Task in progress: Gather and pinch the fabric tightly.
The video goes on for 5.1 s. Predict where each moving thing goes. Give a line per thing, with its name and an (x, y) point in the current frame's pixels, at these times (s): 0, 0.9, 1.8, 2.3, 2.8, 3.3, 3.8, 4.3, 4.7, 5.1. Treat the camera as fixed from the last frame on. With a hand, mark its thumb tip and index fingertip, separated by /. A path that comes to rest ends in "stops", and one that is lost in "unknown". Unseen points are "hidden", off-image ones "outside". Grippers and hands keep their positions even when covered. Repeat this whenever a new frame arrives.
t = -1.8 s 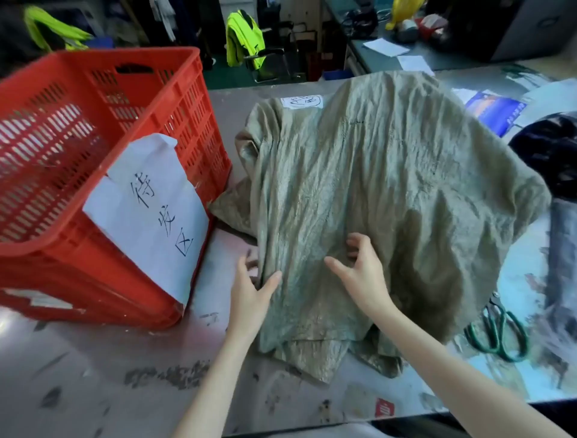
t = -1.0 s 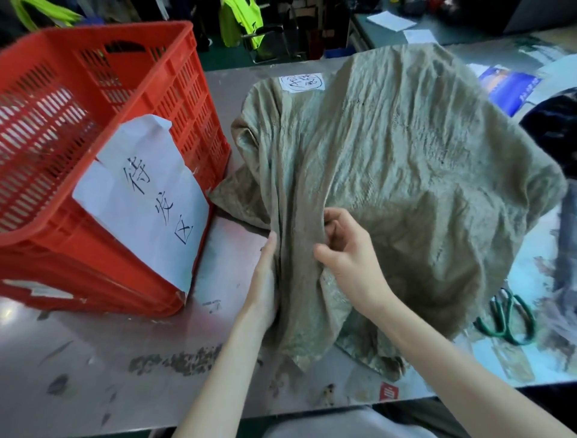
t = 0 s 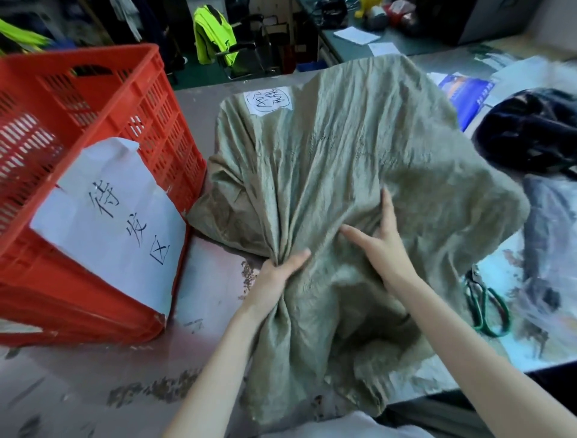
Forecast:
gray-green woven sack: (347, 203) (321, 195) (320, 200) (313, 194) (303, 189) (300, 191) (300, 193) (301, 199) stops
left hand: (310, 246)/(311, 249) (298, 183)/(287, 179) (313, 202)/(308, 210) (324, 212)/(336, 225) (319, 206)/(345, 222) (323, 210)/(326, 216) (337, 211)/(342, 216) (345, 235)/(352, 229) (335, 244)/(341, 240) (349, 256)/(353, 255)
right hand: (338, 225)/(380, 183) (321, 267)/(317, 245) (307, 301)/(295, 266) (349, 215)/(368, 195) (323, 229)/(319, 206) (340, 226)/(333, 208) (356, 214)/(365, 190) (345, 212)/(339, 186) (370, 193)/(364, 222) (343, 181)/(318, 196)

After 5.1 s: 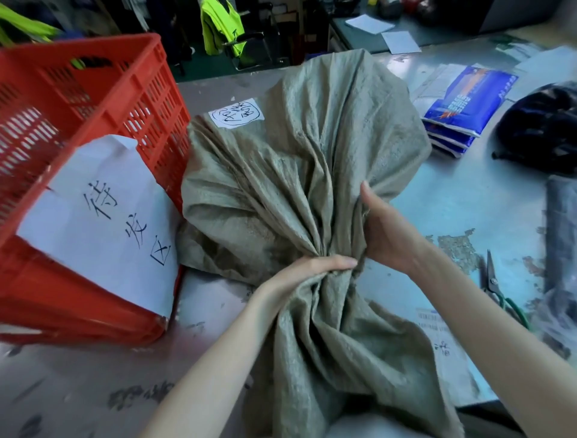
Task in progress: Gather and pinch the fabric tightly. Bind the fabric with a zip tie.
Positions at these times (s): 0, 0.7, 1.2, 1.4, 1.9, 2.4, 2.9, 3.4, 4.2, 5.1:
gray-green woven sack: (307, 203) (310, 207) (328, 207) (319, 207) (323, 198) (320, 195) (322, 193) (323, 191) (325, 193) (317, 192)
black zip tie: hidden hidden hidden hidden hidden hidden hidden hidden outside (573, 229)
left hand: (357, 265)/(361, 263) (365, 277)/(360, 260) (374, 279)/(374, 270) (360, 266)/(361, 263) (352, 255)/(331, 251) (353, 256)/(334, 254) (354, 257)/(335, 253) (354, 257)/(334, 252) (356, 257)/(338, 249) (358, 260)/(342, 247)
right hand: (353, 185)/(325, 199) (325, 230)/(320, 229) (345, 232)/(351, 229) (393, 241)/(390, 230) (554, 310)/(549, 301) outside (575, 340)/outside outside outside (570, 226)/(549, 201)

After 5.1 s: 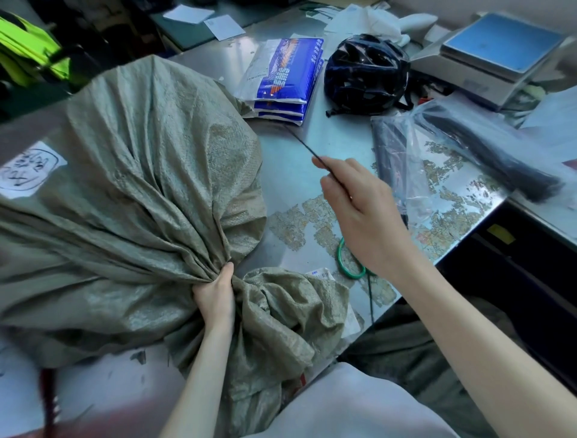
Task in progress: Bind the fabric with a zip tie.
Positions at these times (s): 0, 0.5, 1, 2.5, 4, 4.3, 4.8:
gray-green woven sack: (149, 217) (151, 219) (151, 229) (143, 242) (126, 218) stops
black zip tie: (334, 176) (306, 212) (296, 240) (144, 305) (218, 224) stops
left hand: (229, 261)/(213, 255) (234, 266)/(229, 265) (232, 264)/(220, 259) (79, 342)/(88, 328) (210, 217)/(206, 252) (212, 218)/(207, 251) (211, 223)/(205, 255)
right hand: (327, 176)/(313, 158) (290, 200)/(285, 212) (286, 239)/(299, 244) (256, 232)/(253, 235) (230, 213)/(238, 217) (224, 221)/(230, 223) (227, 217)/(234, 221)

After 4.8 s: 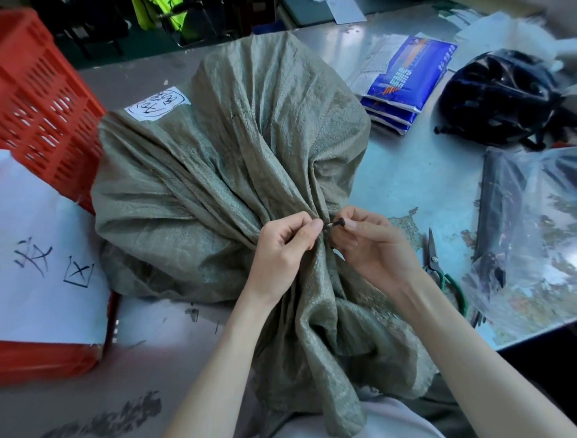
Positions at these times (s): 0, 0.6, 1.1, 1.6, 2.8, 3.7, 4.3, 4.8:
black zip tie: (329, 226) (329, 227) (329, 226) (320, 224) (324, 223) (330, 216) (271, 257) (322, 203)
left hand: (318, 221)/(303, 252) (318, 220)/(301, 252) (319, 221)/(305, 251) (313, 217)/(306, 224) (319, 223)/(310, 226) (301, 240)/(289, 239) (259, 261)/(253, 263) (291, 235)/(285, 245)
right hand: (346, 224)/(344, 227) (344, 225)/(341, 227) (342, 225)/(340, 230) (326, 230)/(332, 226) (324, 212)/(329, 230) (379, 178)/(380, 186) (504, 92)/(522, 104) (333, 231)/(316, 209)

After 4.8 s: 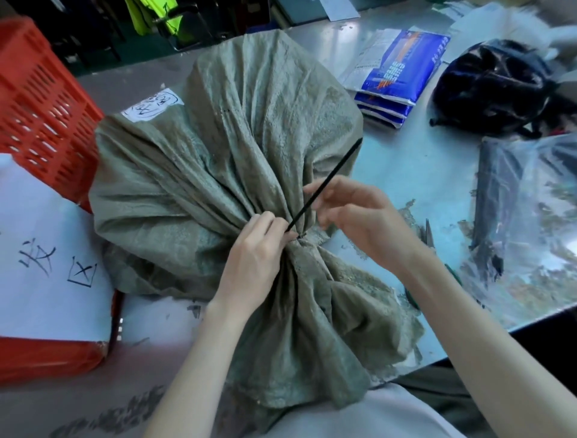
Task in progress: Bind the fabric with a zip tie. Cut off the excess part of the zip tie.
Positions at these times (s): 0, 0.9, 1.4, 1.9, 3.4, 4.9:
black zip tie: (316, 195) (343, 183) (338, 188) (337, 184) (166, 267) (149, 267)
green-handled scissors: (431, 257) (431, 257) (431, 257) (431, 257) (431, 257) (312, 293)
left hand: (287, 228)/(281, 238) (277, 237)/(276, 232) (269, 244)/(270, 233) (274, 242)/(273, 235) (247, 248)/(266, 245) (222, 248)/(235, 251)
right hand: (326, 221)/(309, 201) (360, 158)/(357, 170) (356, 163)/(354, 171) (321, 186)/(312, 186) (408, 255)/(413, 241) (300, 278)/(285, 299)

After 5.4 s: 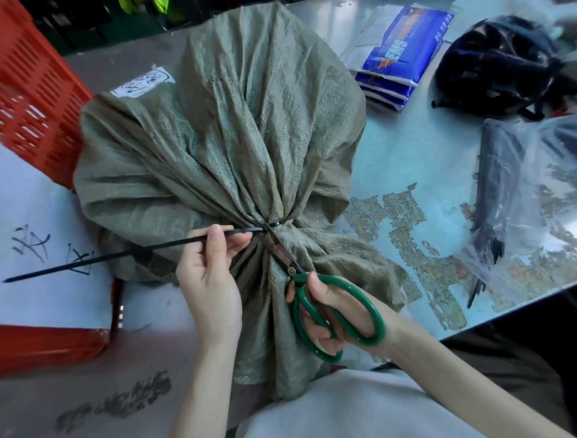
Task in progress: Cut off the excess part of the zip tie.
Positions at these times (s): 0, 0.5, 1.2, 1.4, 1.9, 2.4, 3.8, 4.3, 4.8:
black zip tie: (140, 251) (133, 258) (142, 272) (145, 269) (140, 264) (146, 261) outside outside outside
green-handled scissors: (316, 294) (304, 292) (294, 291) (281, 281) (276, 268) (282, 263) outside outside outside
left hand: (210, 229)/(229, 230) (200, 236)/(218, 238) (194, 247)/(214, 251) (201, 249)/(224, 255) (200, 249)/(223, 257) (198, 248)/(223, 258) outside outside outside
right hand: (308, 276)/(288, 304) (288, 285)/(290, 306) (265, 298)/(285, 306) (261, 275)/(260, 290) (269, 258)/(250, 280) (274, 257)/(260, 278) (134, 427)/(146, 417) outside outside

